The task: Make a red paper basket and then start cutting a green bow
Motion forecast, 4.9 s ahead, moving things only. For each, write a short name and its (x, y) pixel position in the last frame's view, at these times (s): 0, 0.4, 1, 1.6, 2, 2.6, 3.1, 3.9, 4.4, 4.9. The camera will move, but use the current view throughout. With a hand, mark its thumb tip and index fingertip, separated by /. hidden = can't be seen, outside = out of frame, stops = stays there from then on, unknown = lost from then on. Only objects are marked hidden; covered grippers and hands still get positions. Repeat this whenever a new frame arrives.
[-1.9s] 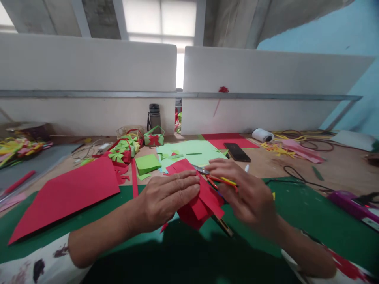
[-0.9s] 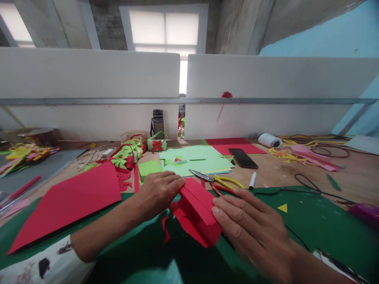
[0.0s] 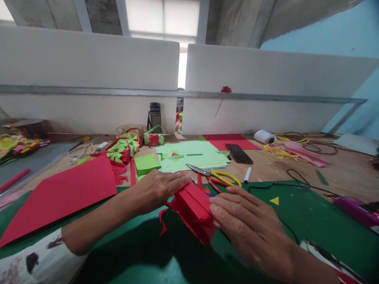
red paper basket: (193, 211) (194, 208) (192, 206) (193, 209) (195, 212) (194, 209) (193, 210) (196, 213) (198, 213) (199, 229)
left hand: (185, 199)/(192, 181) (180, 191)/(190, 180) (183, 191)/(187, 183) (183, 195)/(186, 188) (186, 198)/(188, 190) (184, 200)/(179, 187) (183, 195)/(179, 187) (176, 186)/(173, 192) (187, 203)/(196, 195) (200, 206)/(208, 210)
right hand: (218, 219)/(210, 213) (228, 212)/(210, 203) (223, 215)/(209, 203) (226, 223)/(209, 208) (228, 226)/(208, 209) (235, 233)/(209, 215) (233, 236)/(208, 217) (236, 235)/(211, 217) (230, 225)/(211, 213) (224, 215)/(212, 214)

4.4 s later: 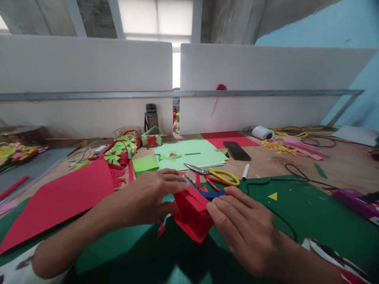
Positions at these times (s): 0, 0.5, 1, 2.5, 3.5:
red paper basket: (192, 212) (193, 227) (194, 228) (195, 235) (197, 233)
left hand: (182, 203)/(192, 194) (194, 205)/(203, 209) (192, 207)/(202, 211) (198, 220)/(207, 213) (198, 221)/(207, 217)
right hand: (224, 223)/(206, 211) (218, 213)/(206, 212) (216, 216)/(205, 216) (214, 204)/(213, 212) (211, 207)/(209, 217)

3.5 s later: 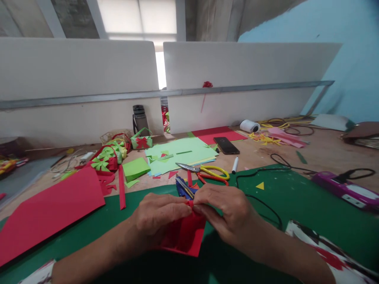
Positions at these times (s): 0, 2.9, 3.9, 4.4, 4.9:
red paper basket: (184, 232) (179, 222) (179, 227) hidden hidden
thin metal ruler: (195, 198) (195, 198) (195, 198) (195, 198) (200, 208)
left hand: (186, 220)/(193, 214) (180, 207)/(186, 187) (180, 205)/(186, 201) unknown
right hand: (197, 204)/(195, 215) (196, 199)/(188, 203) (193, 193)/(191, 204) (209, 174)/(209, 178) (204, 193)/(191, 188)

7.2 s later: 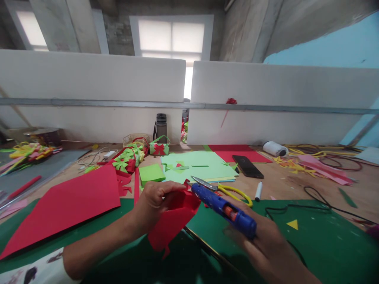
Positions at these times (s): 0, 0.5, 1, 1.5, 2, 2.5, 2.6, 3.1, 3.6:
red paper basket: (173, 219) (171, 219) (169, 220) (169, 221) (170, 222) (169, 222) (170, 222) (169, 223) (178, 229)
blue hot glue gun: (225, 209) (224, 208) (224, 210) (224, 209) (224, 210) (224, 209) (225, 209) (218, 197) (207, 212)
left hand: (180, 194)/(188, 192) (182, 196)/(188, 192) (183, 195)/(186, 193) (187, 199)/(187, 194) (185, 199)/(187, 196) (186, 200)/(187, 196) (186, 199)/(187, 195) (185, 198)/(185, 194) (183, 200)/(191, 201)
right hand: (229, 224)/(219, 199) (228, 223)/(217, 196) (226, 224)/(215, 195) (227, 225)/(217, 194) (227, 225)/(216, 194) (226, 226)/(217, 193) (226, 226)/(217, 192) (237, 203)/(221, 185) (221, 208)/(207, 197)

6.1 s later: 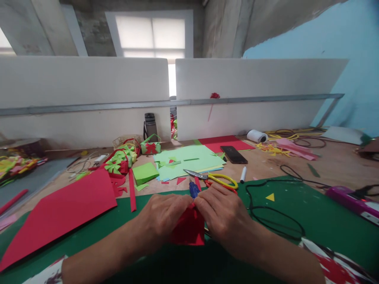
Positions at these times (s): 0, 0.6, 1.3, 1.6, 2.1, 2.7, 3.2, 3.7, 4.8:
red paper basket: (188, 226) (172, 212) (176, 217) (175, 216) (176, 218) (165, 203) (169, 191) (164, 184) (174, 194)
left hand: (189, 214)/(190, 217) (172, 193)/(175, 195) unknown
right hand: (201, 206)/(194, 209) (190, 195)/(184, 200) (190, 196)/(189, 208) (191, 195)/(186, 204) (192, 200)/(187, 204) (199, 178)/(189, 176) (193, 188)/(191, 183) (183, 191)/(193, 205) (193, 179)/(198, 187)

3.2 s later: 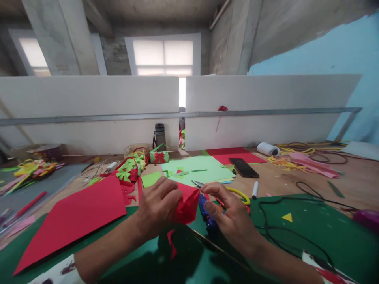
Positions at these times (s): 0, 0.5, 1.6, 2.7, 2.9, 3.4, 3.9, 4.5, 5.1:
red paper basket: (181, 202) (176, 194) (185, 205) (183, 195) (183, 188) (185, 234) (179, 240) (177, 250) hidden
left hand: (178, 195)/(182, 200) (186, 216)/(190, 210) (175, 180)/(175, 194) (168, 182)/(160, 184) (168, 181)/(160, 183) (174, 197)/(175, 186) (187, 212)/(188, 217) (174, 218)/(174, 228) unknown
right hand: (205, 201)/(202, 195) (195, 204)/(204, 219) (203, 191)/(209, 200) (207, 182)/(201, 184) (202, 191)/(196, 192) (197, 213)/(211, 223) (196, 204)/(205, 219) (196, 206)/(196, 210) (143, 216)/(144, 218)

